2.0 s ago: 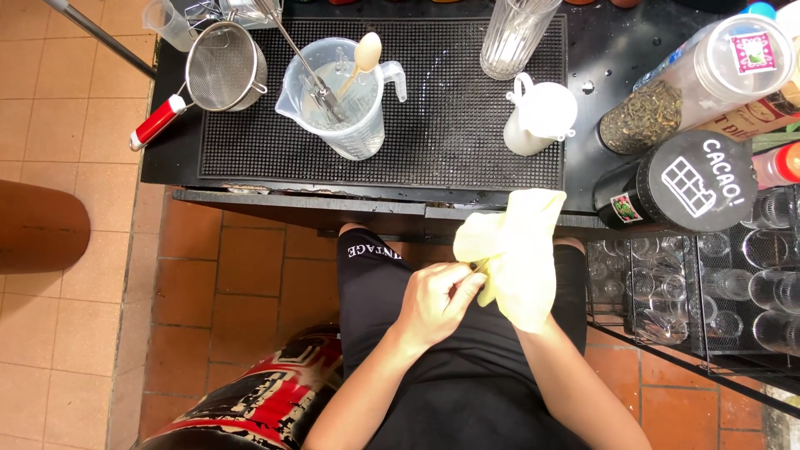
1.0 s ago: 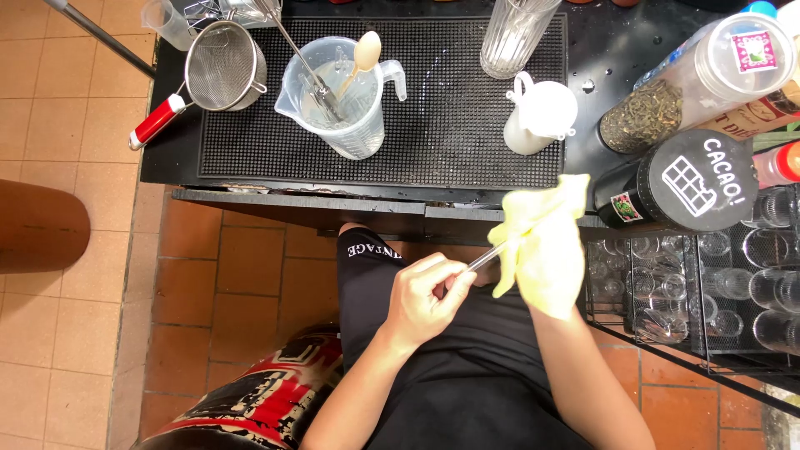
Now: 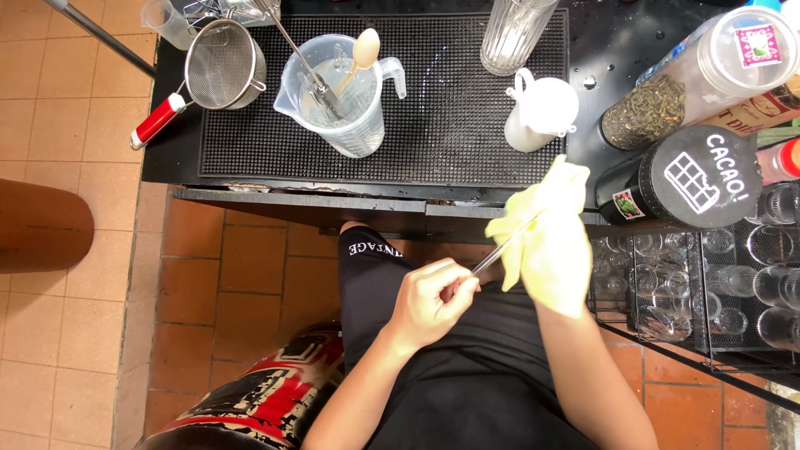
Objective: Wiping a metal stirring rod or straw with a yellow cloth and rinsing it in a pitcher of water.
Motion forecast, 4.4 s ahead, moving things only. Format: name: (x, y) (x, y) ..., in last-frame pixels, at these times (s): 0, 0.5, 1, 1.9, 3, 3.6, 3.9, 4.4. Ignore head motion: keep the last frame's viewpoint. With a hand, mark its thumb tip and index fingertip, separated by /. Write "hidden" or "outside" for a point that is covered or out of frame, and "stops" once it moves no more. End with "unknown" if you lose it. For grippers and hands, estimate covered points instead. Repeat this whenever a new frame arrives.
thin clear straw: (500, 250) (491, 247) (505, 228) (499, 227) (450, 263) (461, 273) stops
yellow cloth: (548, 238) (522, 252) (494, 266) (493, 269) (484, 283) (494, 291) stops
left hand: (472, 280)/(470, 284) (449, 259)/(456, 289) (467, 265)/(461, 298) (473, 279)/(455, 293) (415, 251)/(408, 241) (450, 276)/(453, 261) stops
right hand: (563, 191)/(546, 202) (498, 241)/(502, 224) (475, 267)/(472, 258) (470, 268)/(466, 257) (465, 267)/(454, 252) (466, 271)/(470, 265) (461, 271)/(467, 253) (502, 253)/(480, 259)

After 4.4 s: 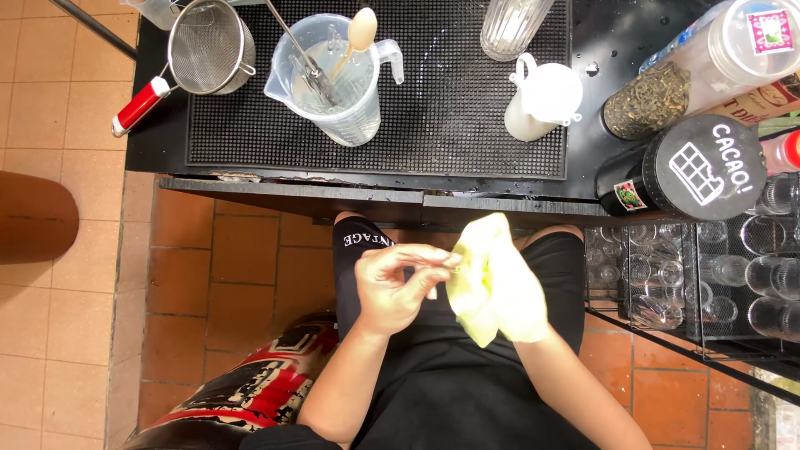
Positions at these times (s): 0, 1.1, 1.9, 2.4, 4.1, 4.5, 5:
thin clear straw: (455, 262) (432, 261) (422, 270) (444, 272) (423, 273) (431, 266) (424, 267)
yellow cloth: (494, 280) (488, 306) (495, 313) (491, 312) (494, 315) (488, 313) (485, 312)
left hand: (444, 267)/(445, 256) (414, 242)/(421, 226) (394, 258)/(397, 250) (437, 272)/(433, 261) (414, 254)/(399, 261) (434, 267)/(414, 269) (423, 250)/(410, 258)
right hand: (500, 244)/(477, 251) (456, 275)/(446, 287) (454, 287)/(444, 296) (448, 302)/(429, 289) (445, 295)/(446, 282) (442, 282)/(429, 305) (449, 290)/(438, 296)

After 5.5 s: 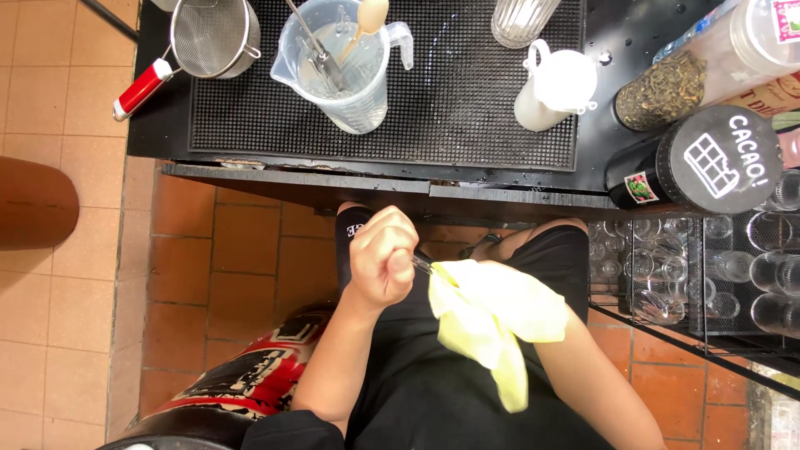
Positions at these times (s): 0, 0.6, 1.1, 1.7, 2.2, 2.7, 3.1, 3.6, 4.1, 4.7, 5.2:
thin clear straw: (429, 269) (432, 242) (439, 256) (434, 256) (467, 264) (441, 234) (468, 257) (446, 243) (449, 230) (534, 259) (524, 260)
yellow cloth: (494, 315) (466, 273) (492, 306) (486, 317) (501, 313) (490, 291) (504, 308) (503, 302) (521, 265) (492, 285) (567, 262)
left hand: (409, 247)/(404, 251) (425, 220)/(411, 239) (437, 239)/(432, 243) (414, 220)/(412, 232) (465, 257)/(452, 259) (416, 199)/(403, 217) (471, 240)/(460, 246) (427, 213)/(422, 222) (378, 213)/(393, 218) (485, 274)/(479, 258) (488, 287)/(484, 282)
right hand: (477, 291)/(450, 287) (447, 261)/(446, 247) (445, 288)/(432, 294) (461, 265)/(457, 272) (470, 278)/(461, 292) (467, 259)/(458, 276) (475, 258)/(458, 271) (471, 260)/(456, 270) (513, 233)/(502, 227) (483, 268)/(476, 260) (616, 231)/(578, 237)

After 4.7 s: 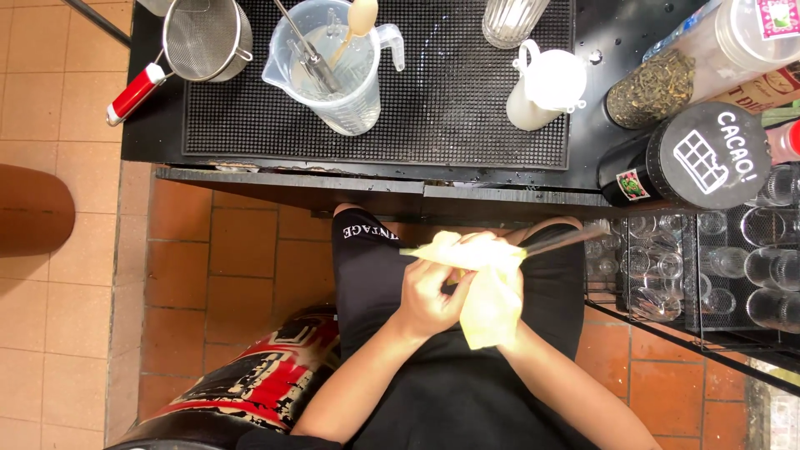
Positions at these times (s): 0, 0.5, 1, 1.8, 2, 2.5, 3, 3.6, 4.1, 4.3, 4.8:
thin clear straw: (525, 252) (515, 253) (507, 254) (516, 237) (511, 227) (511, 251) (503, 238) (505, 250) (501, 234) (507, 261) (505, 235)
yellow cloth: (484, 280) (557, 255) (563, 245) (516, 260) (491, 271) (559, 243) (519, 255) (540, 240) (499, 261) (544, 246) (504, 265)
left hand: (476, 268)/(470, 252) (480, 282)/(476, 276) (464, 271)/(466, 274) (473, 269)/(469, 267) (472, 271)/(469, 262) (476, 275)/(466, 272) (452, 262)/(450, 279) (475, 279)/(456, 291) (478, 281)/(471, 282) (485, 288)/(468, 289) (483, 281)/(480, 273)
right hand: (475, 263)/(468, 255) (605, 223)/(567, 229) (602, 211)/(556, 202) (542, 239)/(498, 231) (492, 262)/(479, 252) (586, 209)/(556, 215) (546, 233)/(512, 226) (572, 195)/(515, 228) (469, 248)/(482, 241) (542, 217)/(531, 228) (475, 237)/(484, 241)

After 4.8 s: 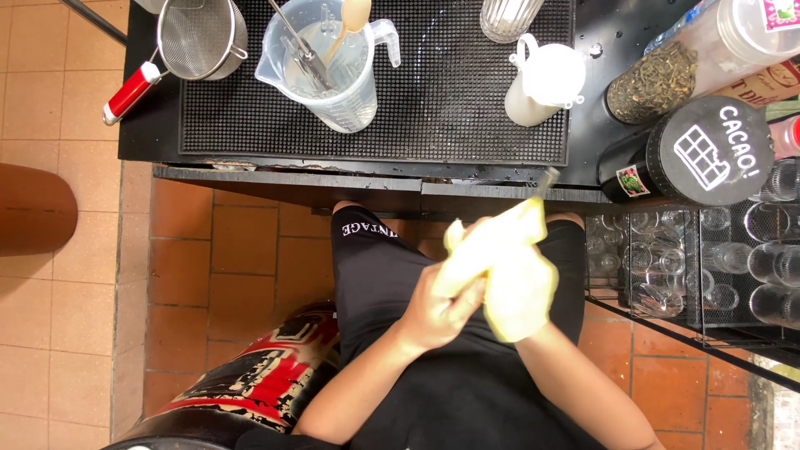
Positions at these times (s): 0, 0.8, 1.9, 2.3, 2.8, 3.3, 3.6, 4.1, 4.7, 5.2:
thin clear straw: (508, 233) (521, 232) (515, 239) (508, 251) (512, 224) (500, 250) (494, 248) (500, 221) (535, 228) (541, 228)
yellow cloth: (506, 264) (531, 253) (509, 264) (560, 233) (491, 268) (545, 245) (545, 239) (496, 261) (572, 222) (554, 245)
left hand: (485, 280)/(482, 271) (486, 268)/(488, 263) (487, 279)/(486, 270) (481, 276)/(478, 266) (467, 267)/(474, 260) (467, 281)/(465, 286) (460, 277)/(452, 292) (458, 274)/(457, 286) (460, 274)/(458, 249) (468, 264)/(486, 259)
right hand: (477, 235)/(486, 238) (510, 248)/(494, 234) (541, 233)/(523, 254) (598, 200)/(574, 209) (497, 249)/(473, 245) (534, 209)/(530, 222) (545, 202)/(527, 218) (506, 239)/(485, 231) (578, 204)/(524, 177) (559, 217)/(554, 194)

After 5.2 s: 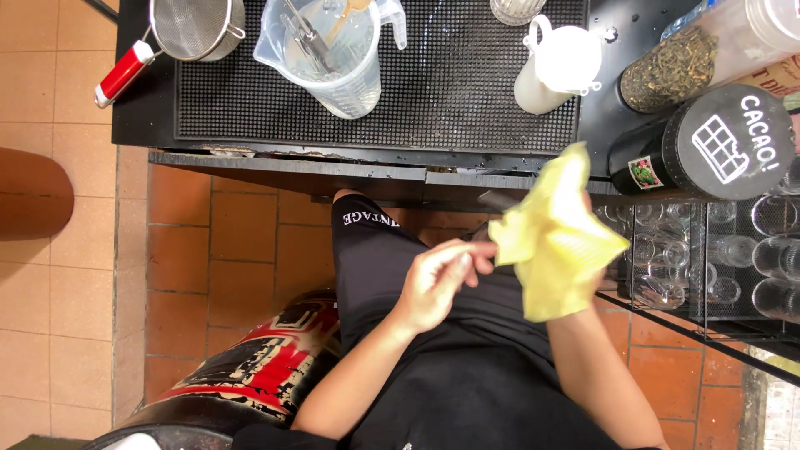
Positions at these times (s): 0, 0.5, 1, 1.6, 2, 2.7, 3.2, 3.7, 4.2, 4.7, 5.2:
thin clear straw: (545, 220) (452, 240) (488, 251) (504, 247) (505, 242) (516, 224) (503, 240) (510, 222) (497, 235) (505, 223) (507, 241)
yellow cloth: (559, 238) (495, 273) (501, 227) (526, 234) (523, 231) (468, 231) (531, 223) (485, 232) (500, 221) (509, 232) (547, 241)
left hand: (469, 256)/(488, 250) (426, 225)/(446, 226) (466, 255)/(467, 247) (469, 259)/(472, 260) (465, 255)/(469, 254) (466, 254)/(465, 258) (458, 249)/(468, 274) (469, 250)/(468, 246) (457, 248)/(469, 251) (472, 258)/(470, 249) (469, 254)/(478, 266)
right hand: (564, 209)/(560, 184) (484, 289)/(486, 261) (515, 250)/(496, 228) (549, 235)/(540, 209) (538, 230)/(531, 206) (483, 253)/(469, 242) (566, 229)/(540, 195) (506, 236)/(483, 228) (524, 226)/(506, 212) (505, 225)/(482, 222) (541, 231)/(532, 242)

